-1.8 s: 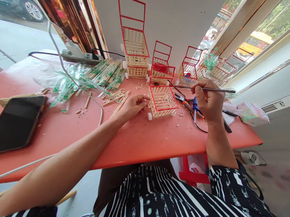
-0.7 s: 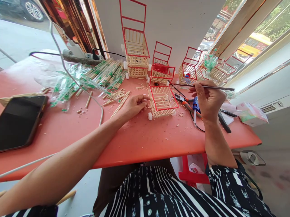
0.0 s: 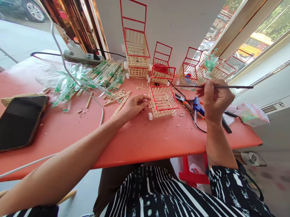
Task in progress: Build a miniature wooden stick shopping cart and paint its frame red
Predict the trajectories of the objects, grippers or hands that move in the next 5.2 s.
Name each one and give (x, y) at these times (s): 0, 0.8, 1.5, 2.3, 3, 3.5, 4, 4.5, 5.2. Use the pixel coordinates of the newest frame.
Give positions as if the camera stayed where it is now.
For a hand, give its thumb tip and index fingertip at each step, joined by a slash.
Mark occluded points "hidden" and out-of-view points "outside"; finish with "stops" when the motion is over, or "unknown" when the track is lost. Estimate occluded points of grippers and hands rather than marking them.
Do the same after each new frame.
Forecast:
thin dark paintbrush: (212, 87) (219, 89) (225, 91) (224, 91) (227, 91) (216, 87) (187, 91) (200, 89) (201, 90)
right hand: (208, 82)/(200, 85) (217, 84)/(207, 91) (221, 87)/(213, 93) (222, 86)/(213, 92) (223, 87)/(214, 92) (212, 82)/(204, 88) (185, 90)/(180, 91) (195, 86)/(188, 88) (193, 88)/(188, 89)

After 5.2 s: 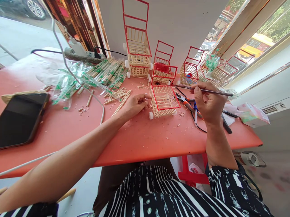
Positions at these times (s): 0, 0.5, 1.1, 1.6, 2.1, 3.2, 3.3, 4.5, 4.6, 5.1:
thin dark paintbrush: (202, 90) (202, 90) (203, 90) (184, 91) (189, 89) (206, 86) (208, 86) (212, 84) (212, 84) (210, 81)
right hand: (195, 88)/(189, 89) (195, 88)/(190, 89) (196, 87)/(190, 88) (182, 91)/(177, 90) (188, 90)/(184, 87) (203, 83)/(196, 83) (204, 83)/(197, 83) (210, 82)/(203, 82) (210, 81)/(203, 81) (211, 81)/(205, 79)

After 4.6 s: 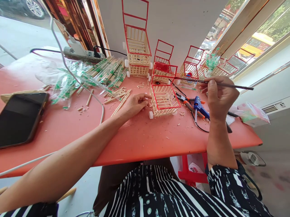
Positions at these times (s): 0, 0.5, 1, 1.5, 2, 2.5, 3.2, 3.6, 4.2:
thin dark paintbrush: (212, 83) (211, 81) (189, 86) (196, 84) (196, 85) (191, 81) (207, 80) (206, 79) (215, 79)
right hand: (210, 81)/(203, 81) (211, 80)/(205, 78) (187, 91)/(183, 84) (196, 87)/(189, 81) (195, 88)/(188, 84) (193, 85)/(187, 79) (209, 78)/(201, 77) (209, 78)/(201, 75) (216, 76)/(208, 76)

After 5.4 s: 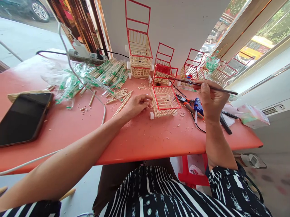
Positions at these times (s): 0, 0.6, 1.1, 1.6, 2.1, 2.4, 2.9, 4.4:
thin dark paintbrush: (202, 85) (183, 94) (182, 97) (182, 97) (183, 95) (183, 95) (191, 91) (192, 99)
right hand: (201, 83)/(194, 83) (181, 95)/(174, 92) (178, 97)/(172, 94) (178, 97)/(171, 95) (181, 96)/(174, 93) (182, 94)/(175, 92) (191, 88)/(183, 90) (189, 97)/(182, 98)

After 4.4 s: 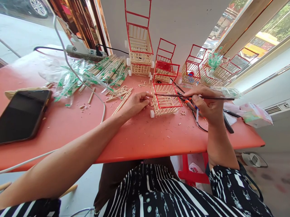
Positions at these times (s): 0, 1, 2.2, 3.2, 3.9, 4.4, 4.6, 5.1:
thin dark paintbrush: (195, 96) (207, 95) (221, 93) (214, 84) (218, 77) (192, 59) (185, 56) (171, 46)
left hand: (150, 103)/(153, 99) (150, 103)/(153, 99) (150, 102)/(153, 98) (150, 102)/(153, 98) (152, 101)/(154, 98) (148, 98)/(152, 96) stops
right hand: (192, 95)/(184, 96) (203, 88)/(195, 96) (219, 89)/(210, 92) (211, 79)/(202, 85) (217, 73)/(214, 77) (199, 44)/(191, 59) (186, 43)/(185, 56) (167, 53)/(168, 56)

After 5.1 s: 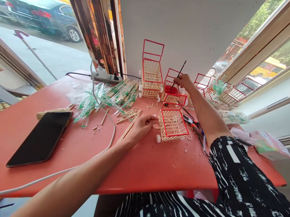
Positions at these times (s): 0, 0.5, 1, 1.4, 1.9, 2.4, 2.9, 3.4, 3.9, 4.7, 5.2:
thin dark paintbrush: (178, 76) (172, 76) stops
miniature stick shopping cart with red rim: (173, 123) (173, 123) (173, 123) (173, 123) (171, 124) (172, 124) (174, 125) (181, 126) (212, 105) (206, 89) (207, 88)
left hand: (154, 122)/(159, 121) (153, 122)/(159, 121) (155, 123)/(159, 123) (155, 124)/(160, 122) (156, 127)/(161, 123) (160, 127)/(159, 123) (162, 126)/(162, 121) (164, 128)/(165, 118) (163, 130)/(164, 118) (164, 130)/(165, 119) (165, 132)/(167, 121)
right hand: (174, 80)/(175, 82) (170, 80)/(171, 83) (192, 93)/(191, 97) (190, 138)/(187, 131) (177, 138)/(178, 133) (177, 137)/(175, 127) (179, 140)/(181, 133) (187, 144)/(185, 134) (213, 122)/(215, 117) (198, 91)/(203, 94) (199, 90)/(203, 94)

